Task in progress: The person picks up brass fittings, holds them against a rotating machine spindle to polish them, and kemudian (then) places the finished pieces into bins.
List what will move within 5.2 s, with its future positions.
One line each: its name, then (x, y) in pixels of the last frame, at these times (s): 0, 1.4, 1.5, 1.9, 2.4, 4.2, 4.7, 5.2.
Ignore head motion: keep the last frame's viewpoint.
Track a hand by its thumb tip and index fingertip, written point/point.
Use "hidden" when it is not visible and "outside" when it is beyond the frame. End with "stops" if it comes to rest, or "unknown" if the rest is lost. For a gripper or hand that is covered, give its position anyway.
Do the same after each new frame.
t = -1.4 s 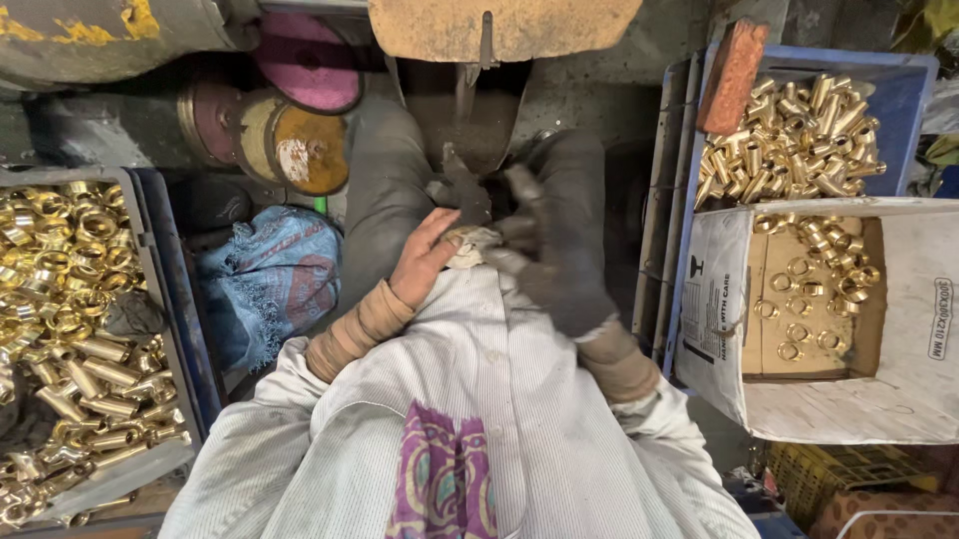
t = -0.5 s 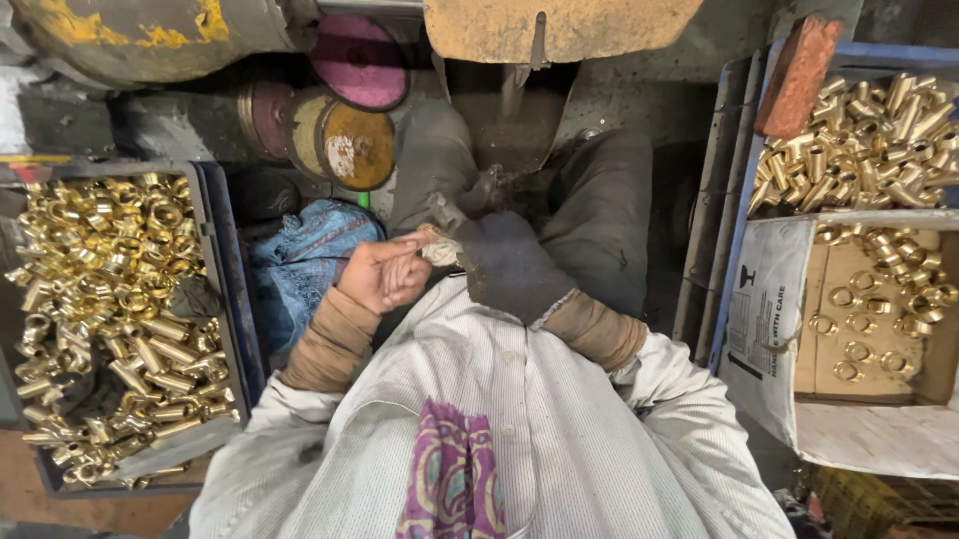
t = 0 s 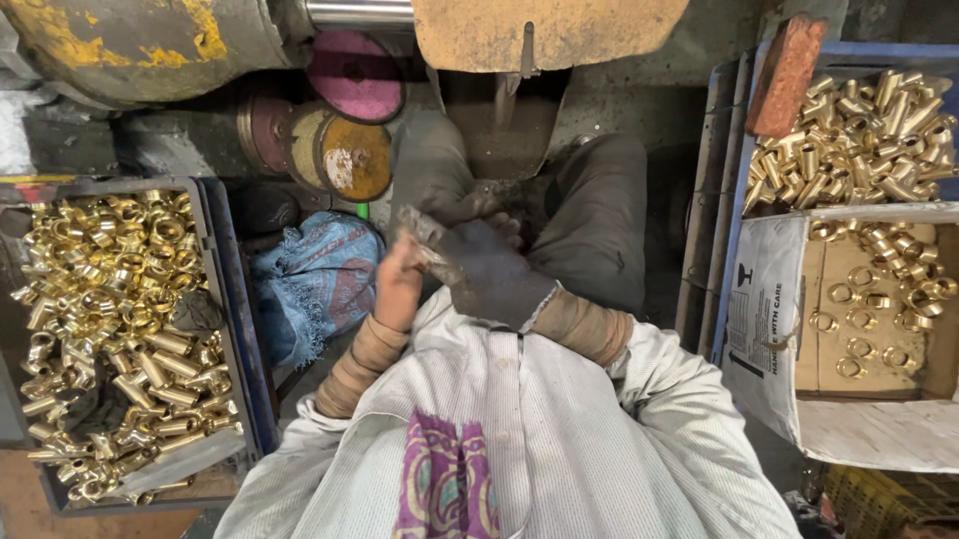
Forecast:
clear plastic bag: (180, 464) (180, 464) (146, 424) (166, 408) (120, 435) outside (321, 277) (309, 334)
black smartphone: hidden hidden hidden hidden hidden hidden (418, 244) (253, 220)
left hand: (421, 267)/(432, 243) (186, 403)/(166, 402) (160, 411)/(140, 429) (132, 428)/(140, 446) (80, 452)/(81, 451) outside (338, 223)/(345, 189) (332, 315)/(333, 274)
right hand: (445, 273)/(441, 242) (366, 308)/(331, 257) (379, 307)/(345, 256) (376, 309)/(339, 247) (363, 321)/(323, 287) (565, 255)/(560, 201) (425, 228)/(396, 214) (269, 210)/(224, 170)

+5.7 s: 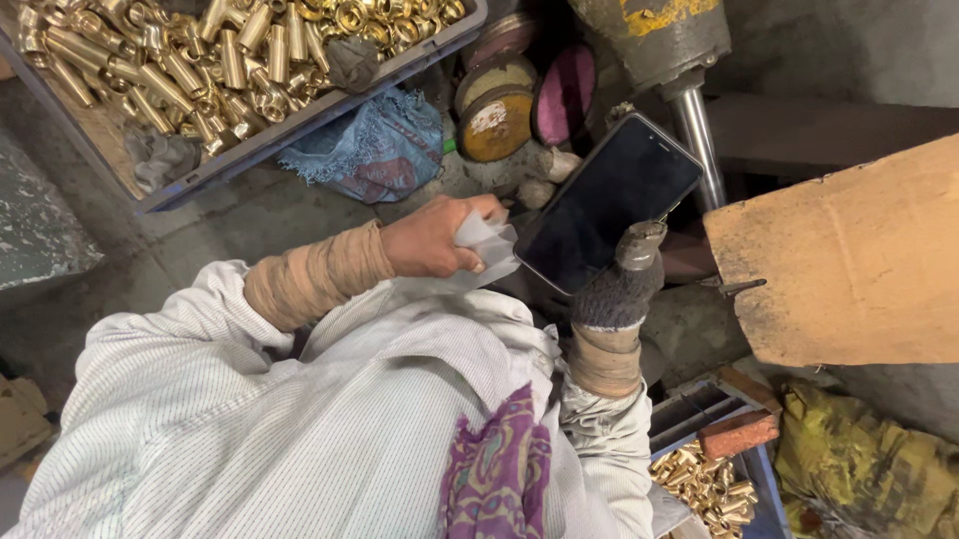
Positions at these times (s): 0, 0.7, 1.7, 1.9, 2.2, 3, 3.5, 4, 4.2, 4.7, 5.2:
clear plastic bag: (482, 252) (475, 262) (438, 235) (432, 223) (422, 211) (420, 183) (401, 189) (456, 179) (418, 170) (463, 182) (511, 195)
black smartphone: (608, 202) (564, 191) (519, 160) (493, 148) (430, 125) (426, 171) (422, 198) (471, 190) (458, 220) (480, 231) (506, 231)
left hand: (481, 268)/(499, 226) (472, 282)/(478, 244) (444, 155)/(436, 155) (435, 138)/(434, 150) (387, 109)/(396, 118) (352, 152)/(367, 156) (358, 160)/(363, 152) (430, 123)/(413, 139) (375, 4)/(383, 0) (429, 180)/(441, 179) (460, 173)/(462, 153)
right hand: (634, 230)/(617, 212) (601, 183)/(560, 165) (558, 170)/(506, 143) (490, 205)/(508, 153) (495, 199)/(540, 122) (490, 219)/(515, 150) (494, 233)/(515, 181) (451, 215)/(451, 172) (478, 206)/(471, 176) (509, 207)/(494, 172) (537, 218)/(528, 183)

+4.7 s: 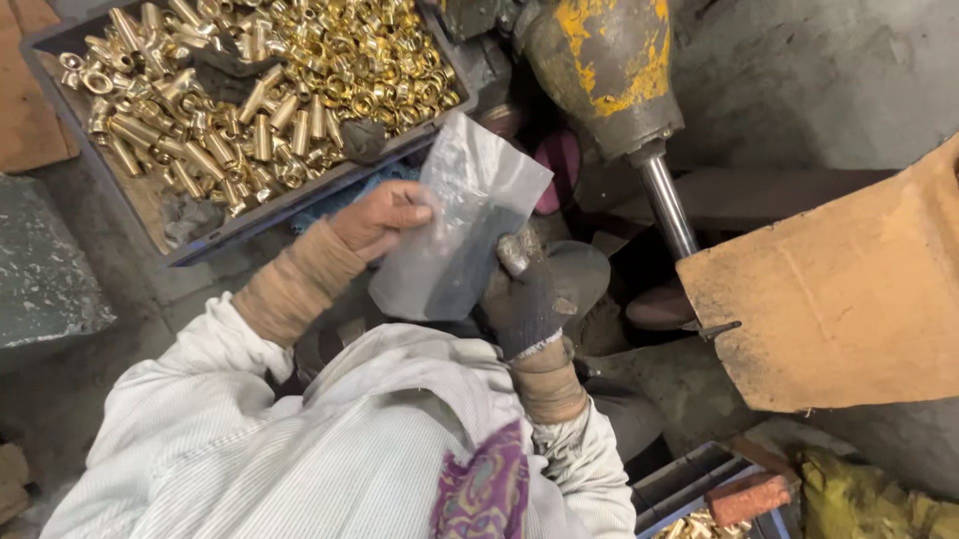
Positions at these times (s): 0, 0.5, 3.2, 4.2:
clear plastic bag: (458, 217) (503, 229) hidden hidden
black smartphone: (474, 262) (498, 262) hidden hidden
left hand: (428, 215)/(439, 215) (457, 210)/(460, 191) (665, 207)/(671, 203) (556, 327)/(587, 333)
right hand: (500, 239)/(487, 208) (527, 250)/(519, 218) (588, 398)/(620, 372) (618, 332)/(663, 299)

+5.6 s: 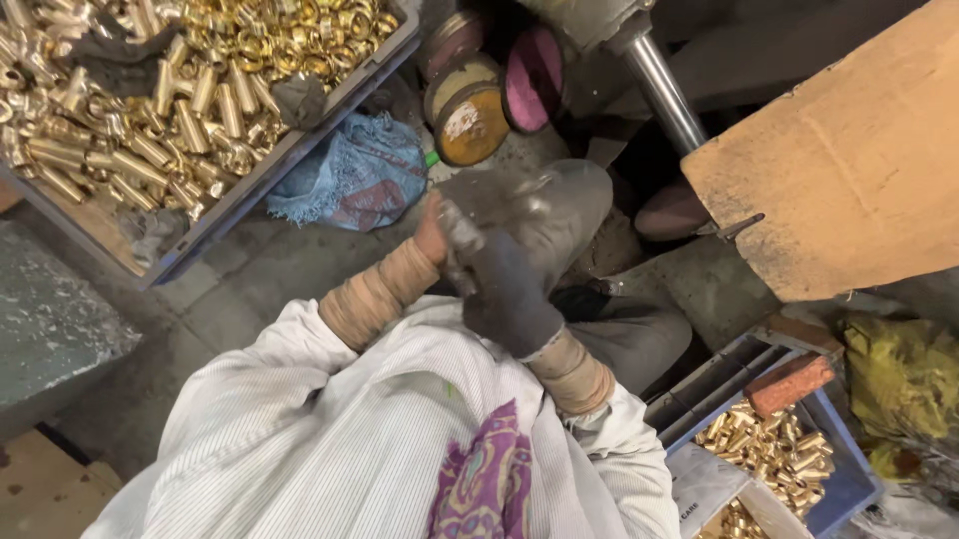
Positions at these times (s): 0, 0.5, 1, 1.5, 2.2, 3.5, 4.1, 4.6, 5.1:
left hand: (478, 204)/(509, 183) (479, 172)/(523, 199) (506, 179)/(546, 151) (543, 141)/(554, 99) (582, 135)/(555, 50) (508, 99)/(612, 85) (457, 71)/(538, 35) (444, 58)/(553, 2) (413, 87)/(391, 55)
right hand: (463, 276)/(449, 238) (435, 312)/(423, 286) (457, 313)/(449, 293) (473, 303)/(459, 285) (484, 247)/(480, 241) (476, 230)/(490, 190) (509, 243)/(554, 174) (488, 242)/(486, 237) (523, 266)/(512, 251)

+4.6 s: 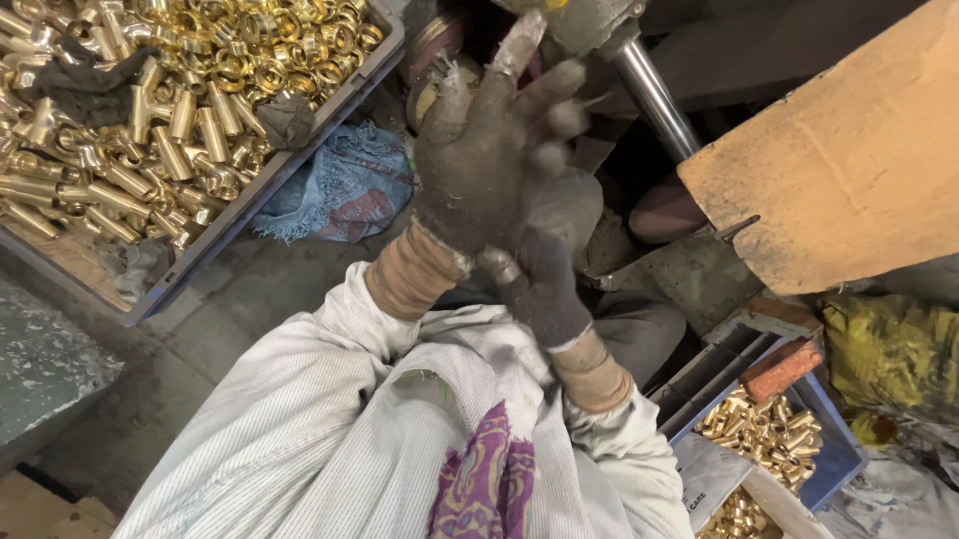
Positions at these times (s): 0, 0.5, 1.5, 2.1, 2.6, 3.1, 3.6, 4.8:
orange polishing compound bar: (781, 370) (781, 370) (781, 370) (781, 370) (942, 455) (869, 373) (630, 261) (795, 383)
left hand: (445, 72)/(554, 18) (410, 92)/(389, 60) (527, 221)/(539, 192) (590, 244)/(593, 242) (654, 292)/(660, 288) (657, 294)/(671, 287) (575, 243)/(585, 232) (729, 403)/(766, 406)
right hand: (487, 250)/(485, 245) (521, 273)/(510, 257) (692, 395)/(693, 379) outside (841, 434)/(886, 439) (785, 340)/(827, 348) (614, 256)/(639, 243) (763, 495)/(798, 427)

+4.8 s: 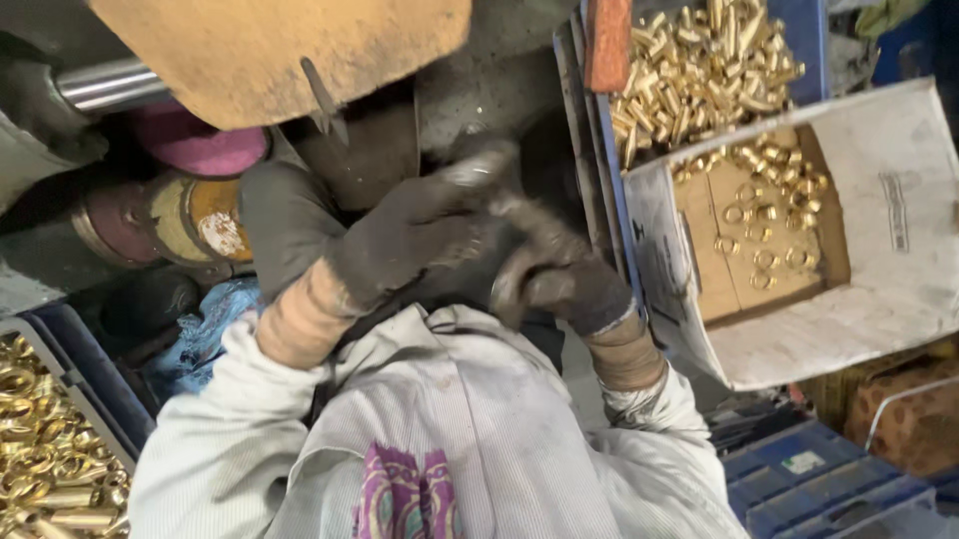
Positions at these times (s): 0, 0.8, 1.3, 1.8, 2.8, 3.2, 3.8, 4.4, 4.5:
steel mandrel rod: hidden (663, 206) (754, 177) (754, 128) (477, 280) (409, 276) (367, 248) (331, 171) (332, 165)
brass ring fitting: hidden hidden hidden hidden (380, 275) (365, 282) (348, 248) (313, 176) (317, 170)
left hand: (470, 237)/(498, 187) (453, 239)/(469, 225) (437, 251)/(456, 230) (435, 244)/(457, 226) (384, 295)/(386, 242) (351, 305)/(381, 272) (278, 275)/(263, 243) (277, 162)/(288, 160) (290, 159)/(296, 155)
right hand: (540, 288)/(500, 198) (668, 221)/(688, 189) (768, 168)/(763, 138) (717, 135)/(773, 125) (445, 309)/(447, 246) (396, 280)/(382, 259) (367, 275)/(342, 218) (342, 180)/(334, 157) (345, 178)/(343, 156)

